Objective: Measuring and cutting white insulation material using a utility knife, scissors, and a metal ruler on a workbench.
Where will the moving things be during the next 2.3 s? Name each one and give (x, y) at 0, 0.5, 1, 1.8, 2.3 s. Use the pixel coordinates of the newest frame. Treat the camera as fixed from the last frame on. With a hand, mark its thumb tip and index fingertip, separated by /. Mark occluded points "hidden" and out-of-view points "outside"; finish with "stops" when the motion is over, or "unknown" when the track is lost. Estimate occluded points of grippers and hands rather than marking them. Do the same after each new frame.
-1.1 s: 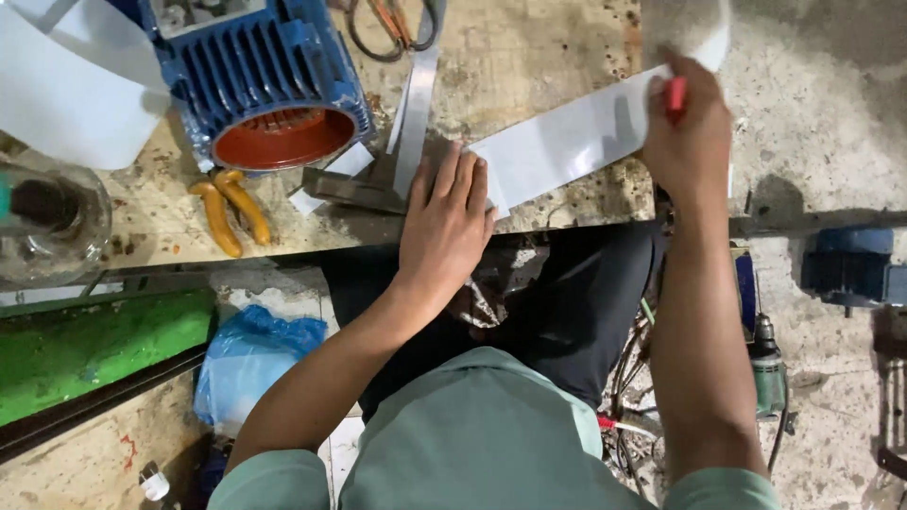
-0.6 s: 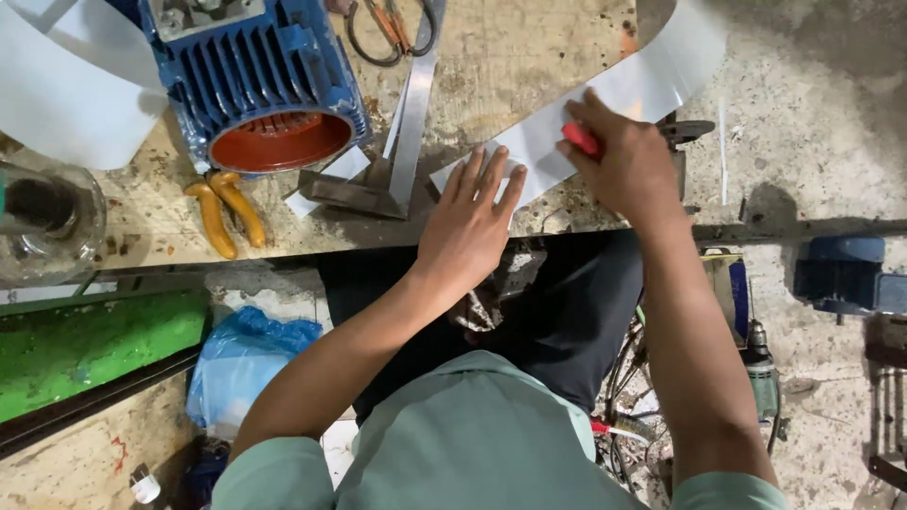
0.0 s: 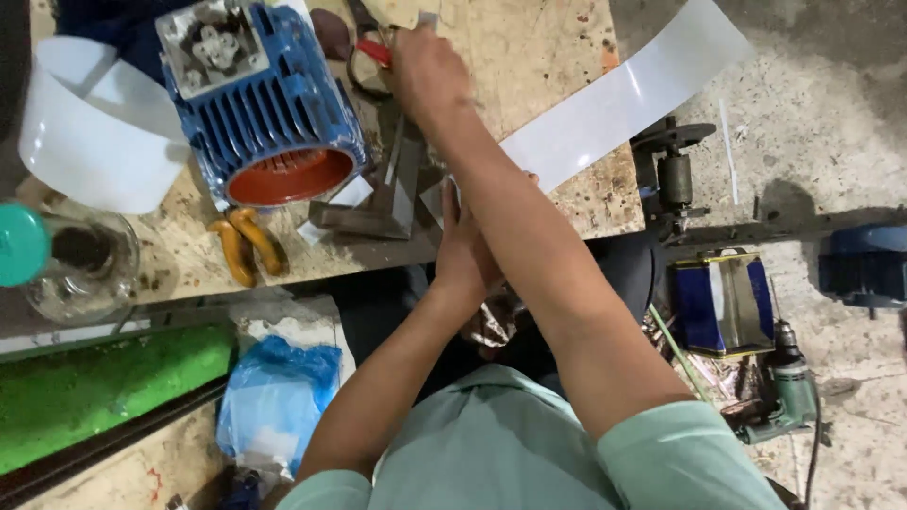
red utility knife: (376, 52) (569, 88) (620, 114) (493, 206) (507, 192)
scissors with orange-wrapped handles: (371, 35) (552, 79) (595, 77) (564, 88) (564, 88)
metal try square ruler: (407, 153) (407, 153) (407, 153) (419, 127) (408, 128)
left hand: (522, 249)/(529, 191) (519, 230)/(531, 175) (499, 216)/(482, 167) (456, 206)/(445, 142) (451, 214)/(446, 169)
right hand: (395, 69)/(410, 51) (573, 109)/(585, 106) (606, 128)/(622, 100) (487, 212)/(480, 178) (493, 197)/(495, 171)

